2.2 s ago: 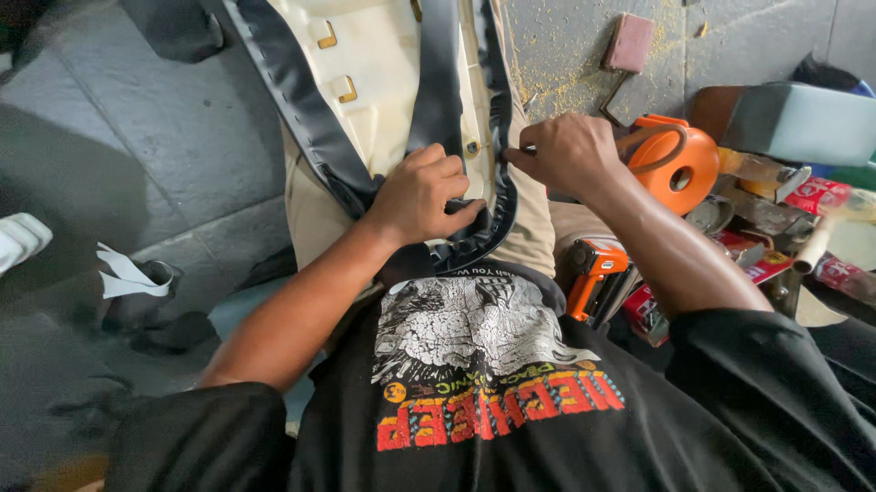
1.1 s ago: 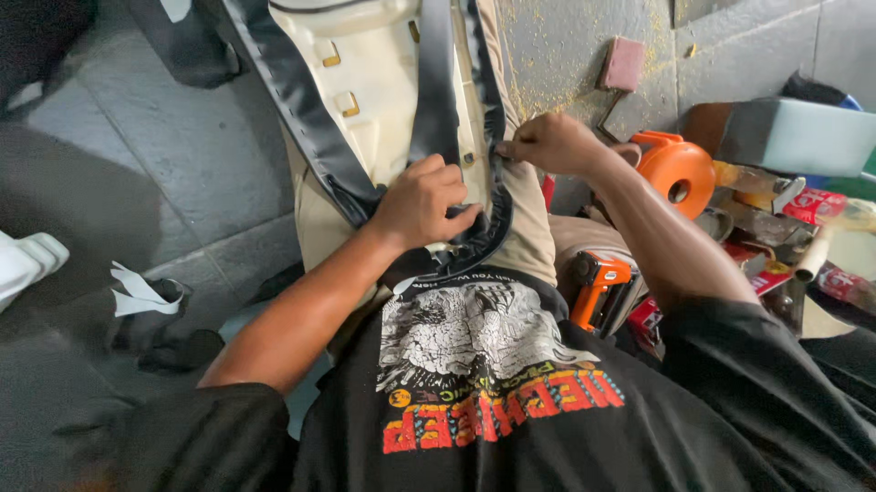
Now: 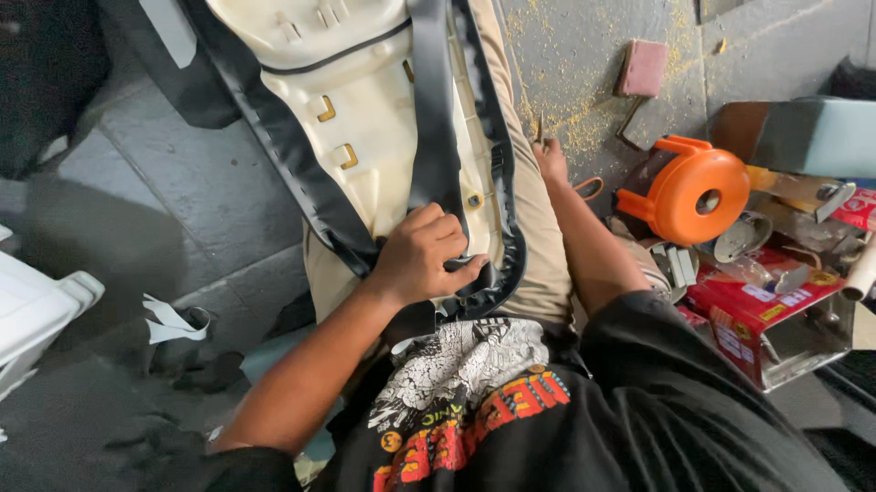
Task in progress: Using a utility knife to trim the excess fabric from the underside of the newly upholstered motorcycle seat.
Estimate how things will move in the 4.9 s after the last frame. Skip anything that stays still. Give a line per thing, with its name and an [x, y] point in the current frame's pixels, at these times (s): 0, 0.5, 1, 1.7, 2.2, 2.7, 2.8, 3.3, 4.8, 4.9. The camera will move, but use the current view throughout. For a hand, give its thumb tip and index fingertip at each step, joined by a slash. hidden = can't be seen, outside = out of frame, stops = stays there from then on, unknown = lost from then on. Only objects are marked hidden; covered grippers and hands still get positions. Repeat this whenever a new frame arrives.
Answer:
motorcycle seat with black cover: [381, 126] [379, 141] [376, 146] [377, 152] [378, 152] [370, 138] [367, 124] [372, 135] [355, 299] [349, 293]
yellow-handled pliers: [539, 134] [555, 212] [590, 216] [584, 221] [556, 225] [582, 191] [561, 181] hidden hidden hidden
left hand: [487, 261]/[450, 265] [486, 265]/[447, 269] [483, 265]/[445, 268] [485, 265]/[447, 266] [483, 261]/[446, 262] [503, 224]/[477, 219] [508, 219]/[485, 211] [509, 227]/[486, 205] [346, 366]/[346, 384] [344, 376]/[354, 386]
right hand: [525, 136]/[546, 133] [560, 238]/[582, 235] [591, 236]/[608, 238] [585, 238]/[601, 243] [565, 240]/[583, 240] [567, 185]/[581, 199] [552, 180]/[577, 176] [479, 130]/[474, 109] outside/[339, 452] outside/[335, 443]

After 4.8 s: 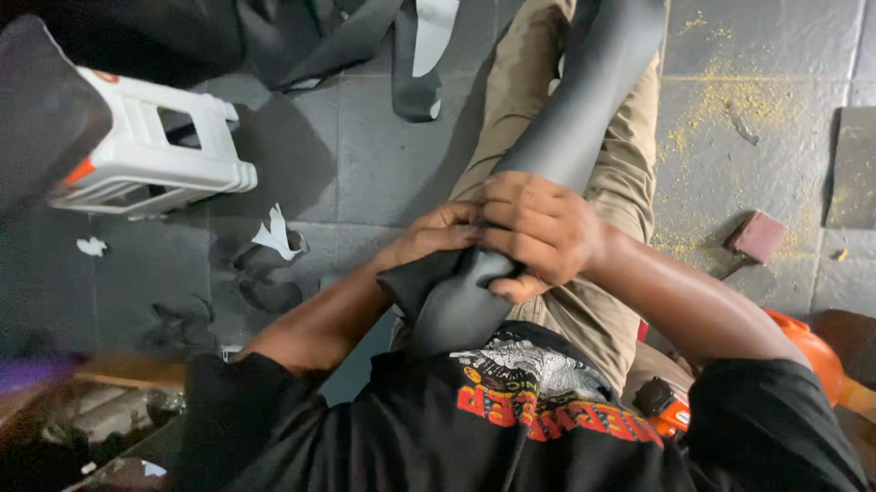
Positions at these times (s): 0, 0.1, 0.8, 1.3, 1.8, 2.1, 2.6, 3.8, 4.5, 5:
motorcycle seat with black cover: [550, 157] [553, 149] [540, 167] [588, 221] [582, 200] [583, 182] [574, 197] [553, 212] stops
orange pneumatic staple gun: [665, 410] [665, 410] [665, 410] [665, 410] [665, 410] [665, 410] [685, 418] [658, 290] [660, 294] [673, 290]
left hand: [480, 238]/[470, 254] [478, 241]/[478, 254] [486, 243]/[483, 253] [581, 302]/[556, 292] [627, 290]/[605, 281] [608, 284]/[594, 277] [603, 294]/[589, 286] [596, 295]/[587, 292] stops
right hand: [494, 298]/[481, 249] [489, 299]/[476, 248] [472, 318]/[471, 277] [646, 175]/[674, 157] unknown

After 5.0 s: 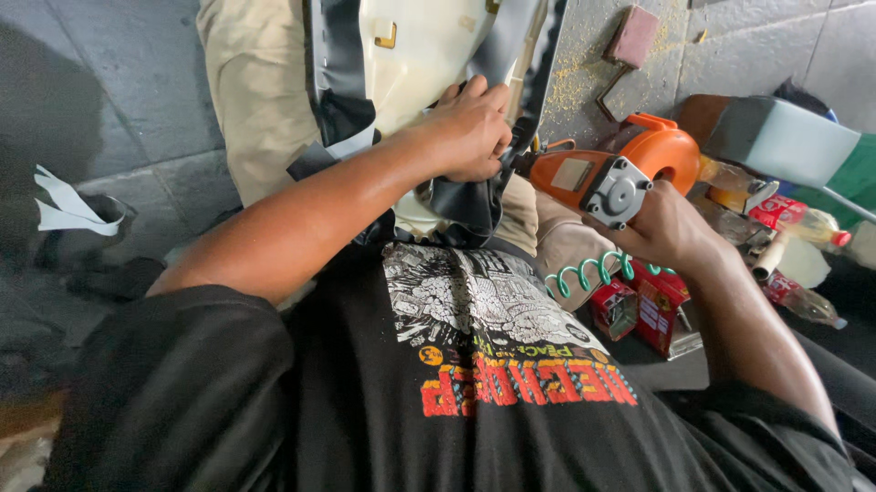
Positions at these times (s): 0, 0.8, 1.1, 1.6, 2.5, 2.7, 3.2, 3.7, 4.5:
motorcycle seat with black cover: [422, 75] [424, 66] [428, 67] [425, 61] [461, 32] [453, 19] [492, 1] stops
orange pneumatic staple gun: [586, 183] [577, 175] [567, 180] [619, 266] [631, 260] [613, 264] [710, 315] [637, 302] [627, 286]
left hand: [493, 171]/[489, 174] [500, 175]/[498, 165] [502, 172]/[497, 158] [497, 180]/[484, 173] [508, 190]/[497, 170] [494, 159]/[486, 150] [649, 313]/[638, 306] [583, 370]/[632, 286] [597, 305]/[596, 270]
right hand: [596, 228]/[626, 229] [601, 223]/[629, 227] [596, 225]/[617, 223] [601, 293]/[619, 276] [587, 273]/[632, 270] [563, 280]/[613, 265] [692, 307]/[674, 273] [641, 245]/[618, 223] [627, 330]/[628, 330]

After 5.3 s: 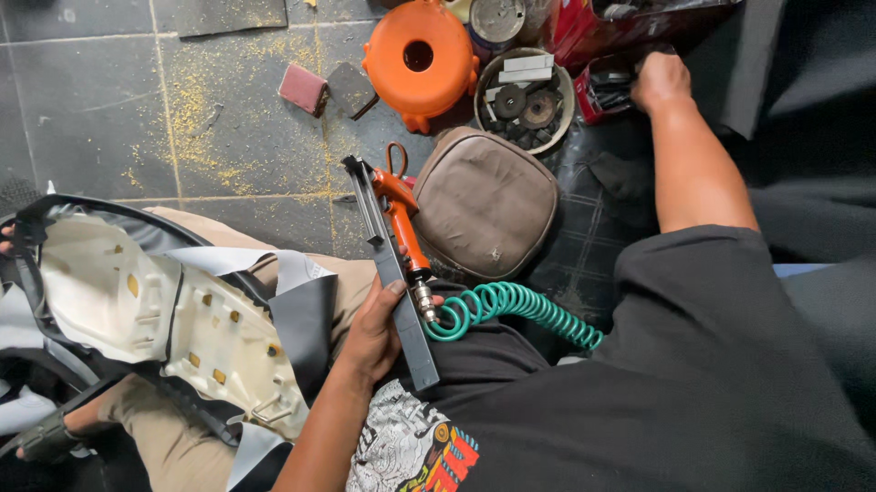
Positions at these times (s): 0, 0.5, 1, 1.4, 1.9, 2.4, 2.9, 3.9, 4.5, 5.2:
motorcycle seat with black cover: [171, 312] [171, 312] [171, 312] [171, 312] [171, 312] [171, 312] [171, 312] [248, 332] [254, 327] [231, 350]
orange pneumatic staple gun: [394, 253] [400, 242] [382, 246] [377, 241] [382, 223] [355, 206] [400, 144] [316, 234] [320, 252] [314, 235]
strip of staples: hidden [546, 91] [341, 235] hidden hidden hidden hidden hidden hidden hidden
left hand: [403, 289]/[408, 257] [420, 281]/[422, 262] [419, 275]/[417, 255] [415, 273]/[420, 258] [396, 310]/[360, 241] [341, 304]/[317, 239] [307, 296]/[306, 245] [285, 313]/[280, 309] [282, 316]/[285, 307] [271, 343]/[278, 335]
right hand: [640, 86]/[647, 82] [571, 85]/[576, 73] [353, 244]/[338, 242] [354, 219]/[344, 198] [391, 213]/[398, 227] [397, 185]/[398, 201] [417, 143]/[408, 166] [334, 263]/[317, 245] [336, 260]/[327, 246] [337, 260]/[334, 238]

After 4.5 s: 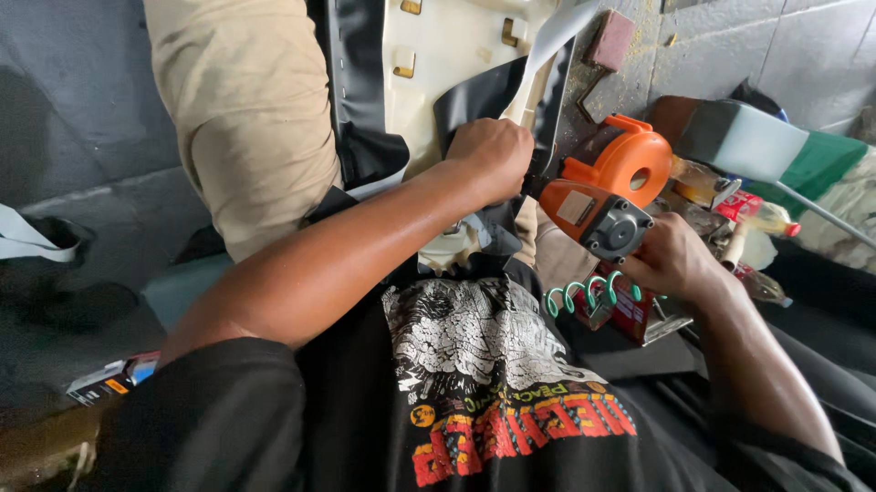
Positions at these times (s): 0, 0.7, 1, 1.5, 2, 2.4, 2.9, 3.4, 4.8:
motorcycle seat with black cover: [438, 89] [441, 94] [450, 93] [537, 78] outside outside outside [414, 214] [505, 142]
orange pneumatic staple gun: [591, 216] [639, 240] [615, 262] [628, 280] stops
red utility knife: [531, 169] [531, 169] [531, 169] [531, 169] [545, 150] [557, 135] [640, 154] [675, 191] [697, 148]
left hand: [508, 172]/[514, 169] [501, 187]/[510, 192] [512, 190]/[515, 186] [516, 143]/[542, 73] outside outside [126, 66]/[74, 28] unknown
right hand: [618, 263]/[643, 266] [644, 288]/[681, 300] [592, 299]/[620, 268] [570, 211]/[583, 209] [547, 159]/[544, 168] [552, 160]/[560, 161] [663, 141]/[636, 122] [652, 208]/[659, 179] [727, 197]/[735, 149]

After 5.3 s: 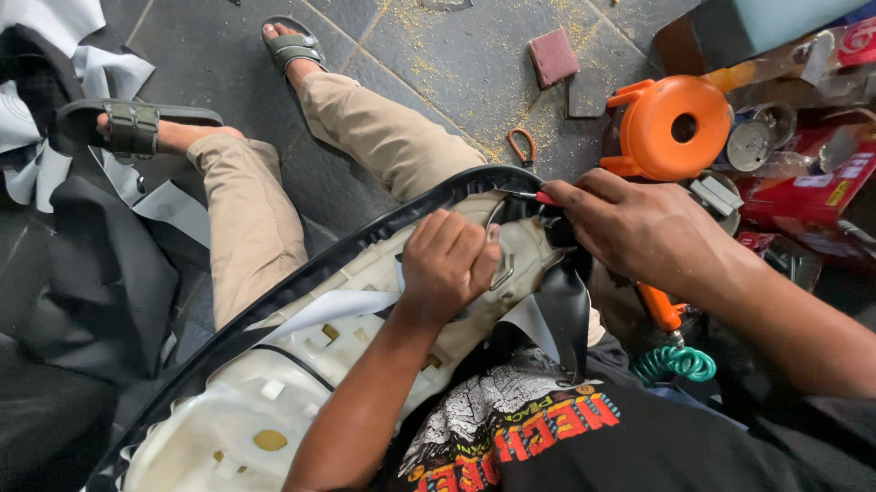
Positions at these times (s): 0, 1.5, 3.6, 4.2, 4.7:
motorcycle seat with black cover: [345, 342] [385, 338] [380, 95] [420, 299] [351, 475]
red utility knife: [543, 198] [589, 236] hidden [286, 249] [185, 281]
left hand: [495, 232]/[475, 258] [558, 237]/[548, 242] outside outside outside
right hand: [578, 227]/[549, 193] [593, 268]/[584, 236] outside [345, 272]/[341, 236] [223, 274]/[229, 251]

